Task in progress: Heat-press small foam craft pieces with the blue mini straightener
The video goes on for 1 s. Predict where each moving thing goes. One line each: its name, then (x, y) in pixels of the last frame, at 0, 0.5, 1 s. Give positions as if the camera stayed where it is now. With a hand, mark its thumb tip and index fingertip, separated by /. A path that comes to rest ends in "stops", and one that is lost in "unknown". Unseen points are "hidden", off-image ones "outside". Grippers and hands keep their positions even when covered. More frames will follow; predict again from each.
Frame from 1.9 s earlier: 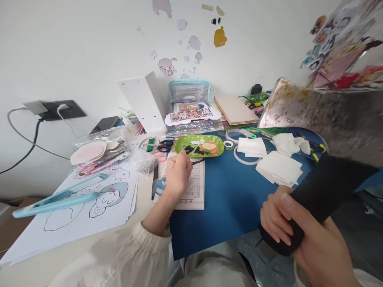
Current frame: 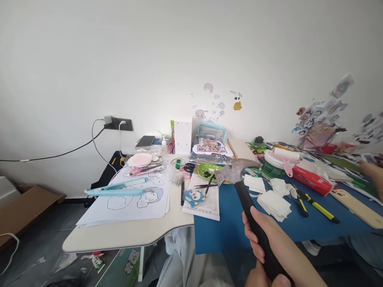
claw hammer with black handle: (251, 214) (238, 206) (248, 206)
right hand: (251, 218)/(248, 224) (238, 203)/(242, 220) (245, 205)/(246, 222)

